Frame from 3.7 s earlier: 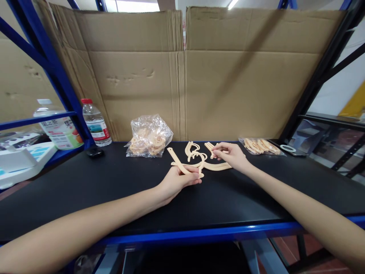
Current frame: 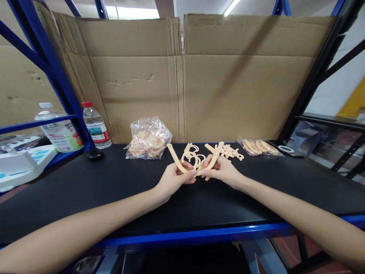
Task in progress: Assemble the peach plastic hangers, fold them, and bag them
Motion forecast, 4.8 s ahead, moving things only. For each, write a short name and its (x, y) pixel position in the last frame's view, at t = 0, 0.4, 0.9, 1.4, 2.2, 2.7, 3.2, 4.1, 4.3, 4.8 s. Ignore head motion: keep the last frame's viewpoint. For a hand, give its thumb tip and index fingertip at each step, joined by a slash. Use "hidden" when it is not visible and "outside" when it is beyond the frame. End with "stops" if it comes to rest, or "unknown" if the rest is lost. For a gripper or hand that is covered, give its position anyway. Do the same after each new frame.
peach plastic hanger: (199, 165) (199, 165) (201, 170) (201, 169) (202, 173) (196, 167) (200, 170) (203, 169) stops
peach hanger arm with hook: (182, 167) (184, 162) (189, 167) (189, 167) (191, 170) (185, 165) (190, 164) (193, 165) stops
peach hanger arm: (214, 160) (214, 165) (213, 166) (213, 166) (214, 169) (207, 165) (210, 165) stops
left hand: (198, 171)/(191, 170) (179, 160)/(176, 157) (180, 182)/(178, 181) (179, 172)/(181, 173) (181, 177)/(184, 174) (175, 168)/(177, 169) (181, 172)/(186, 173) (183, 172)/(190, 169) stops
right hand: (203, 172)/(206, 167) (221, 166)/(222, 163) (225, 173)/(227, 171) (226, 171)/(224, 167) (227, 174)/(220, 169) (218, 168)/(212, 166) (218, 174)/(218, 171) (220, 173)/(220, 170) (219, 169)/(219, 171) (220, 171)/(216, 167)

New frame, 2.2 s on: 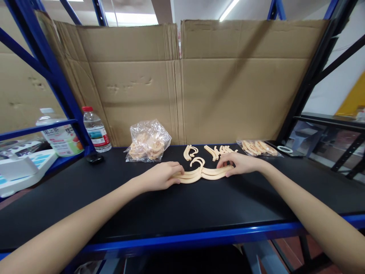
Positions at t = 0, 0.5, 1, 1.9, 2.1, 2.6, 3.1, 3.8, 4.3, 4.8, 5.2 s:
peach plastic hanger: (201, 175) (195, 170) (198, 173) (201, 172) (201, 171) (202, 171) (199, 168) (194, 169) stops
peach hanger arm with hook: (190, 173) (184, 167) (189, 167) (192, 167) (191, 165) (193, 167) (190, 164) stops
peach hanger arm: (214, 171) (206, 167) (209, 167) (211, 166) (211, 165) (211, 166) (207, 164) (213, 163) (213, 163) (213, 163) hidden
peach hanger arm: (186, 153) (186, 153) (186, 153) (186, 153) (186, 153) (186, 153) (186, 153) (185, 151) (185, 149) (185, 150) (181, 167)
peach hanger hook: (194, 150) (194, 150) (194, 150) (194, 150) (194, 150) (194, 150) (194, 150) (193, 148) (193, 147) (203, 144) (202, 171)
left hand: (181, 180)/(184, 177) (175, 171)/(177, 172) (181, 174)/(185, 175) (183, 174)/(190, 172) (182, 173)/(190, 171) (182, 172)/(190, 170) (180, 169)/(187, 167) (185, 152)/(184, 150) (182, 152)/(182, 148) (188, 160)/(188, 154) (193, 170)/(184, 169)
right hand: (226, 176)/(219, 171) (217, 170)/(211, 168) (218, 176)/(217, 173) (219, 175)/(220, 172) (218, 171)/(218, 172) (219, 172)/(215, 168) (215, 168)/(211, 168) (197, 148)/(192, 149) (195, 147)/(193, 149) (204, 147)/(203, 148) (198, 171)/(197, 164)

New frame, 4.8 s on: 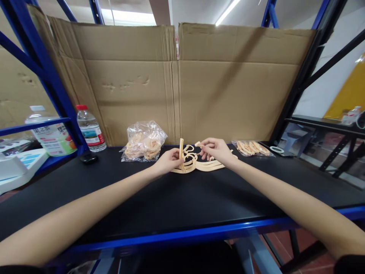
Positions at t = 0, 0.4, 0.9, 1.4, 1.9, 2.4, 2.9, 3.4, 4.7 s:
peach hanger arm: (181, 151) (177, 167) (174, 174) (173, 174) (176, 178) (177, 178) (177, 175) (179, 166) (175, 168)
peach hanger hook: (199, 145) (198, 170) (196, 166) (199, 165) (198, 164) (198, 164) (198, 165) (197, 166) (192, 166)
left hand: (184, 160)/(185, 155) (189, 170)/(180, 169) (189, 176)/(185, 172) (189, 177)/(186, 174) (191, 180)/(188, 177) (193, 181)/(187, 178) (193, 180)/(187, 179) (195, 178)/(188, 174) (194, 175)/(189, 172)
right hand: (200, 147)/(199, 148) (194, 170)/(193, 164) (197, 172)/(199, 160) (195, 173)/(196, 170) (194, 172)/(195, 172) (193, 172)/(197, 172) (193, 174)/(197, 172) (191, 174)/(195, 175) (209, 152)/(206, 154)

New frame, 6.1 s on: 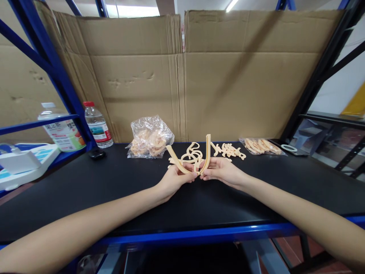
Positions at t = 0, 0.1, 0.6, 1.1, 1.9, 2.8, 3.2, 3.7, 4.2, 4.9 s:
peach hanger arm: (180, 165) (180, 166) (182, 169) (182, 169) (181, 163) (188, 172) (189, 170) stops
peach hanger hook: (196, 162) (196, 162) hidden hidden hidden (204, 156) (204, 155) (205, 156) stops
peach hanger arm: (208, 156) (208, 156) (204, 156) (204, 159) (202, 156) (213, 173) (212, 170) stops
left hand: (200, 176)/(198, 173) (201, 176)/(197, 175) (202, 180)/(199, 177) (203, 182)/(199, 179) (201, 176)/(196, 174) (180, 167)/(177, 166) (178, 169)/(177, 171) (179, 167)/(181, 169) (181, 169)/(185, 168) (183, 169)/(188, 164)
right hand: (202, 174)/(200, 168) (202, 174)/(201, 167) (202, 174)/(199, 165) (203, 178)/(200, 172) (200, 177)/(200, 171) (224, 172)/(224, 169) (221, 170)/(222, 169) (219, 171)/(218, 169) (220, 169)/(217, 164) (219, 168)/(219, 167)

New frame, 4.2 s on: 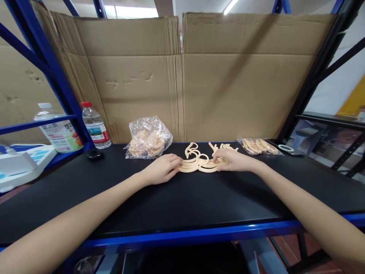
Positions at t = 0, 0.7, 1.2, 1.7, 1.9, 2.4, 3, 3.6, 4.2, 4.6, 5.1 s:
peach hanger arm with hook: (189, 161) (189, 161) (189, 161) (189, 161) (189, 161) (189, 160) (189, 160) (189, 160) (188, 160) (182, 159) (182, 159)
peach hanger hook: (204, 158) (203, 158) (204, 157) (204, 159) (204, 159) (203, 160) (199, 159) (194, 155) stops
left hand: (179, 169)/(184, 168) (181, 170)/(186, 165) (180, 169)/(186, 164) (181, 170)/(186, 166) (182, 170)/(187, 167) (182, 171)/(186, 171) (183, 170)/(186, 171) (181, 166)/(184, 168) (180, 166)/(183, 165) (188, 150)/(188, 147) (188, 147)/(185, 144)
right hand: (217, 169)/(215, 165) (217, 169)/(217, 167) (217, 167)/(217, 166) (216, 160)/(217, 160) (219, 159)/(219, 160) (208, 174)/(208, 172) (204, 176)/(204, 172) (214, 167)/(212, 166) (216, 159)/(216, 160) (203, 143)/(197, 143) (198, 147)/(196, 147)

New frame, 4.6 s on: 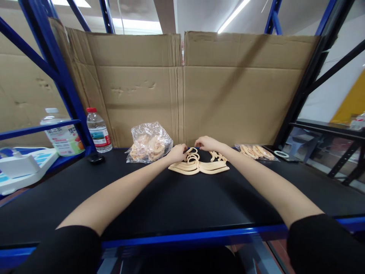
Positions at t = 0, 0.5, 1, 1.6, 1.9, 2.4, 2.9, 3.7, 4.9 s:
peach hanger arm: (186, 154) (187, 150) (189, 144) (182, 161) (181, 163) (181, 171) (180, 174) (181, 178) (178, 175)
peach hanger hook: (193, 150) (196, 150) (199, 142) (204, 154) (205, 156) (204, 159) (207, 165) (202, 162) (201, 162)
left hand: (187, 155)/(187, 152) (187, 152)/(185, 149) (187, 149)/(188, 143) (191, 161)/(187, 163) (196, 173)/(188, 166) (199, 180)/(193, 176) (198, 180)/(194, 177) (200, 183)/(196, 180) (195, 178)/(191, 176)
right hand: (202, 149)/(196, 149) (197, 152)/(196, 152) (205, 145)/(204, 144) (204, 159)/(205, 165) (202, 170)/(204, 172) (203, 171)/(199, 174) (200, 178)/(201, 177) (199, 180)/(200, 179) (199, 177)/(200, 175)

